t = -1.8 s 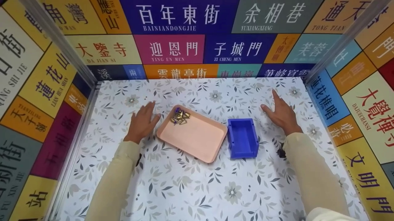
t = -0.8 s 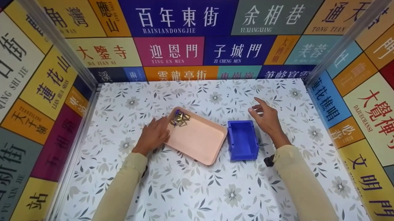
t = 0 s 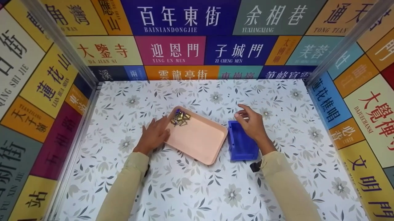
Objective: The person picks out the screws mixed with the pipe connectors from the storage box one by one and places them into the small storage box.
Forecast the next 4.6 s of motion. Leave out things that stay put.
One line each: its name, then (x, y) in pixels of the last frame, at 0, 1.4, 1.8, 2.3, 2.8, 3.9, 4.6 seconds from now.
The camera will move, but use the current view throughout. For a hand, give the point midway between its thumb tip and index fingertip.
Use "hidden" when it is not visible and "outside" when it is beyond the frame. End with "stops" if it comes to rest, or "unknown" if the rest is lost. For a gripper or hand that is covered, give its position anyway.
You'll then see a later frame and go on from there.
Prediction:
right hand: (240, 107) (210, 112) (205, 112) (198, 111) (193, 113) (186, 116) (186, 119)

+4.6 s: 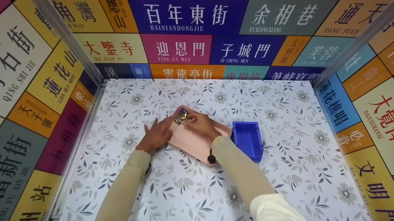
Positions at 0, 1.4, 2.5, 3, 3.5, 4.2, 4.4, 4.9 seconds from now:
small metal screw: hidden (186, 122) (187, 119) (187, 118) (193, 115) (205, 112) (211, 111) (223, 110)
right hand: (189, 118) (192, 118) (193, 117) (193, 117) (198, 113) (209, 110) (214, 109) (227, 108)

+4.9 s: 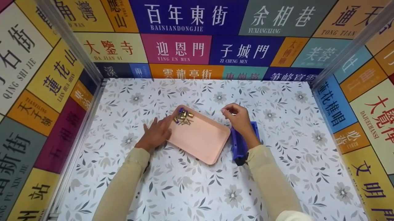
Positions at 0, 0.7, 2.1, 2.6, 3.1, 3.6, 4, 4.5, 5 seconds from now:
small metal screw: (222, 110) (240, 113) (254, 122) (254, 123) (254, 123) hidden hidden hidden hidden
right hand: (226, 107) (243, 110) (258, 118) (258, 120) (259, 119) (259, 120) (258, 118) (252, 115) (241, 111)

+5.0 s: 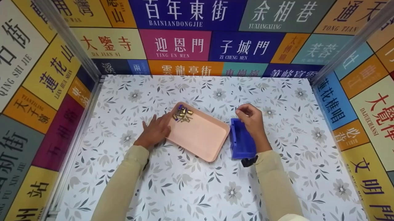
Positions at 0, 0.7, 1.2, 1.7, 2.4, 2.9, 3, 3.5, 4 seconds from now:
right hand: (240, 108) (222, 105) (212, 104) (206, 103) (199, 105) (192, 108) (191, 108) (189, 111) (189, 114)

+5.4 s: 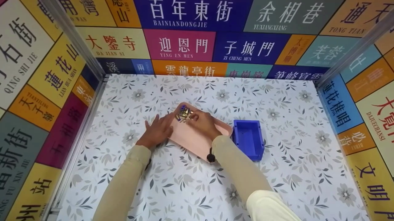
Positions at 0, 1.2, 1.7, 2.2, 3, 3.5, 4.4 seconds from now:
small metal screw: (187, 120) (187, 119) (187, 118) (187, 117) (198, 112) (209, 109) (233, 108)
right hand: (193, 116) (194, 116) (193, 115) (193, 113) (203, 110) (214, 107) (237, 106)

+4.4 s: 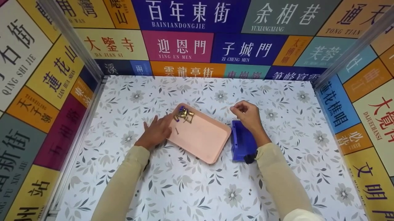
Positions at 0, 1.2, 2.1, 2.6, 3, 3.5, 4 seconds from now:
small metal screw: (231, 109) (246, 118) (248, 121) (248, 121) (248, 121) hidden hidden
right hand: (235, 106) (251, 115) stops

